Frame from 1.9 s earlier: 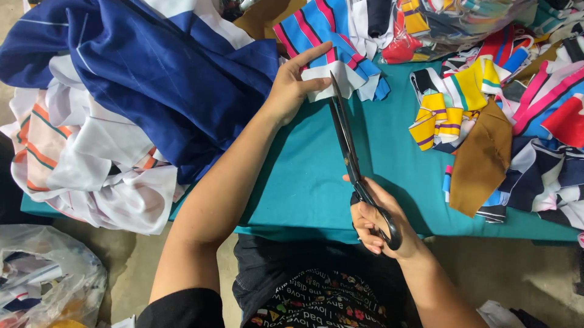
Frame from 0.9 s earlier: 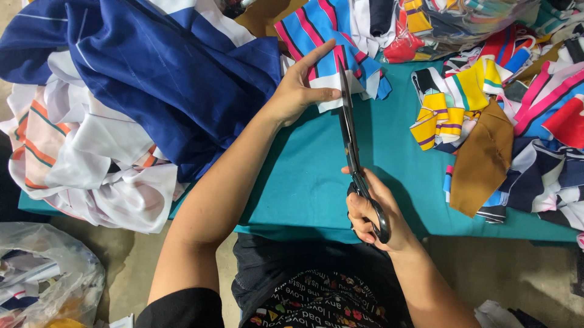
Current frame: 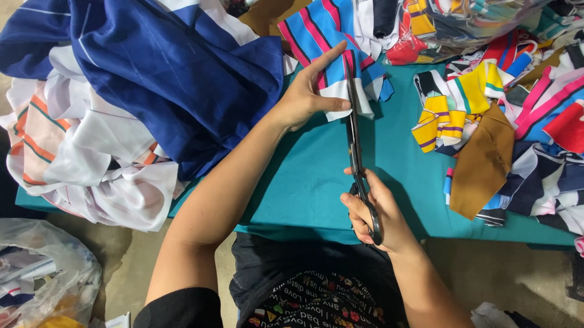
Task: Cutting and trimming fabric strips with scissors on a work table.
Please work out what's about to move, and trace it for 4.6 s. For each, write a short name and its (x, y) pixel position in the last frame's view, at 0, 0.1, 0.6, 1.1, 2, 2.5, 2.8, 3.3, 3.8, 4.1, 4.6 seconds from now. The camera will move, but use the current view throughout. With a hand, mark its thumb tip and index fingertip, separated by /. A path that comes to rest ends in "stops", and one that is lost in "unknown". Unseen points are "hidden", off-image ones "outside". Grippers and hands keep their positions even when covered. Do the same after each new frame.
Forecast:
large black scissors: (356, 153) (356, 153) (357, 155) (357, 153) (359, 151) (356, 152) (354, 152) (357, 151) (350, 152) (346, 147) (346, 144)
left hand: (350, 107)/(347, 46) (349, 104)/(345, 46) (344, 95)/(347, 49) (349, 103)/(349, 49) (346, 99)/(344, 45) (344, 91)/(349, 49) (342, 83)/(344, 43) (349, 99)/(349, 48) (336, 76)/(343, 45) (331, 71)/(337, 40) (329, 75)/(330, 39)
right hand: (343, 197)/(341, 177) (345, 198)/(341, 177) (354, 201)/(345, 178) (346, 199)/(343, 178) (348, 195)/(344, 176) (344, 198)/(343, 176) (343, 199)/(342, 176) (345, 199)/(344, 175) (350, 214)/(348, 165) (355, 204)/(346, 161) (357, 196)/(347, 156)

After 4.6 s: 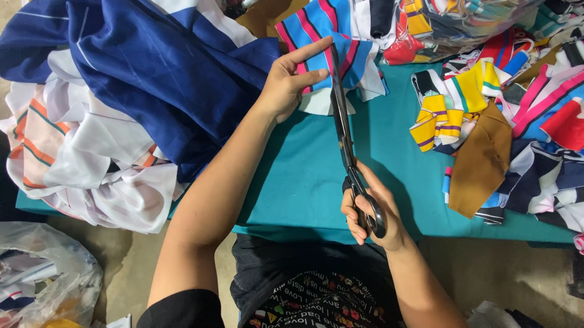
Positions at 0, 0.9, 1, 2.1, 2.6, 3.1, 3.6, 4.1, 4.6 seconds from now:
left hand: (327, 75)/(328, 40) (337, 91)/(334, 38) (337, 90)/(333, 37) (340, 101)/(337, 41) (334, 80)/(334, 40) (341, 98)/(338, 43) (344, 100)/(338, 40) (344, 101)/(340, 41) (337, 77)/(337, 37)
right hand: (356, 196)/(346, 156) (358, 195)/(347, 154) (356, 197)/(346, 156) (349, 195)/(348, 155) (346, 197)/(347, 156) (351, 197)/(349, 157) (352, 196)/(348, 154) (348, 193)/(348, 155) (344, 196)/(347, 155)

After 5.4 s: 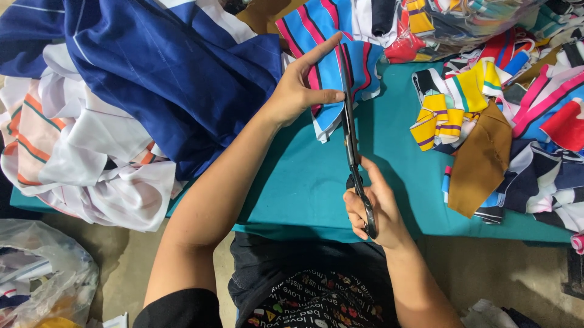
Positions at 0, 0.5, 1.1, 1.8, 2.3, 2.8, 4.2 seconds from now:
left hand: (343, 96)/(341, 37) (333, 72)/(334, 36) (340, 92)/(339, 38) (331, 65)/(334, 44) (342, 88)/(340, 32) (344, 92)/(334, 29) (333, 72)/(333, 34)

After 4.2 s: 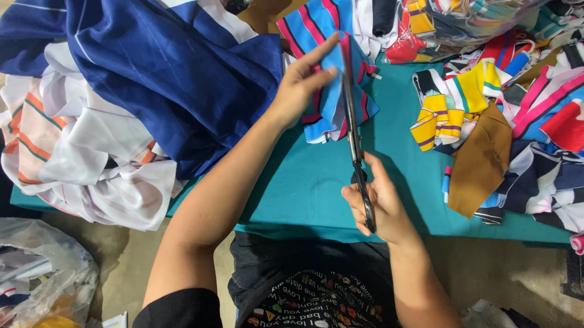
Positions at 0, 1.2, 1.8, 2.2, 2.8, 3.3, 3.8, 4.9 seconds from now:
large black scissors: (353, 132) (365, 48) (407, 66) (399, 45) (348, 89) (362, 92) (343, 79) (394, 36)
blue and pink striped fabric piece: (332, 66) (329, 64) (331, 66) (332, 66) (330, 62) (332, 62) (327, 62) (346, 90)
left hand: (335, 72)/(335, 34) (311, 66)/(322, 53) (312, 72)/(326, 63) (313, 73)/(328, 66) (311, 71)/(325, 60) (319, 68)/(328, 56) (317, 74)/(327, 44) (321, 78)/(324, 60)
right hand: (344, 191)/(351, 154) (347, 100)/(373, 63) (409, 113)/(429, 87) (389, 96)/(413, 59) (373, 135)/(376, 96) (397, 131)/(395, 92) (355, 117)/(370, 83) (379, 87)/(405, 57)

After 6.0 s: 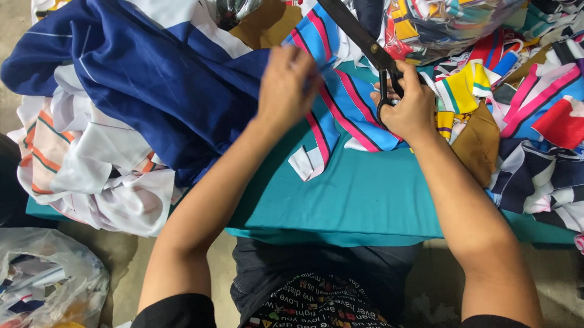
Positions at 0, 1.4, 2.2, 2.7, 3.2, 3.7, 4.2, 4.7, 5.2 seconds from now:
large black scissors: (374, 50) (362, 59) (371, 52) (389, 67) (381, 50) (378, 46) (373, 47) (370, 74) (371, 31)
blue and pink striped fabric piece: (339, 96) (326, 101) (326, 101) (327, 98) (327, 99) (331, 99) (332, 96) (332, 98) (326, 98)
left hand: (315, 75)/(312, 70) (288, 48)/(283, 24) (308, 76)/(299, 77) (321, 96)/(322, 60) (322, 102)/(327, 66) (332, 98)/(348, 113) (312, 97)/(300, 119) (324, 106)/(344, 90) (348, 130)/(348, 108)
right hand: (374, 96)/(391, 64) (362, 101)/(380, 70) (370, 95)/(388, 65) (403, 113)/(415, 92) (358, 85)/(373, 62) (362, 88)/(383, 66) (359, 92)/(378, 68) (392, 119)/(400, 98) (338, 41)/(364, 24)

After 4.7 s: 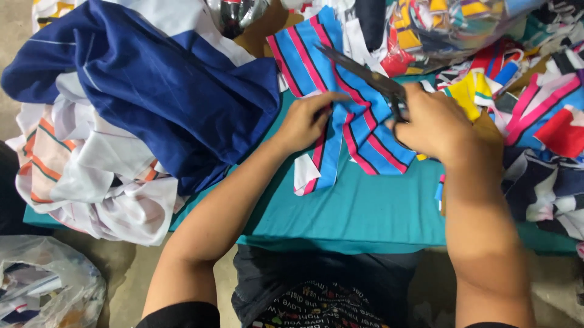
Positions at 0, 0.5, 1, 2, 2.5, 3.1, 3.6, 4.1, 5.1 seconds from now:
large black scissors: (376, 79) (377, 36) (360, 27) (330, 20) (375, 55) (366, 83) (374, 78) (381, 70) (388, 66)
blue and pink striped fabric piece: (338, 103) (331, 102) (341, 105) (320, 100) (332, 102) stops
left hand: (329, 111)/(350, 95) (354, 135)/(353, 113) (331, 112)/(322, 125) (332, 106)/(336, 113) (319, 108)/(343, 106) (340, 117)/(353, 100) (332, 107)/(348, 99) (339, 130)/(346, 104) (346, 128)/(363, 106)
right hand: (399, 124)/(406, 103) (344, 46)/(370, 29) (318, 47)/(309, 44) (321, 54)/(340, 30) (350, 88)/(375, 62) (369, 125)/(387, 89) (373, 124)/(386, 87) (376, 116)/(397, 85) (384, 115)/(407, 83)

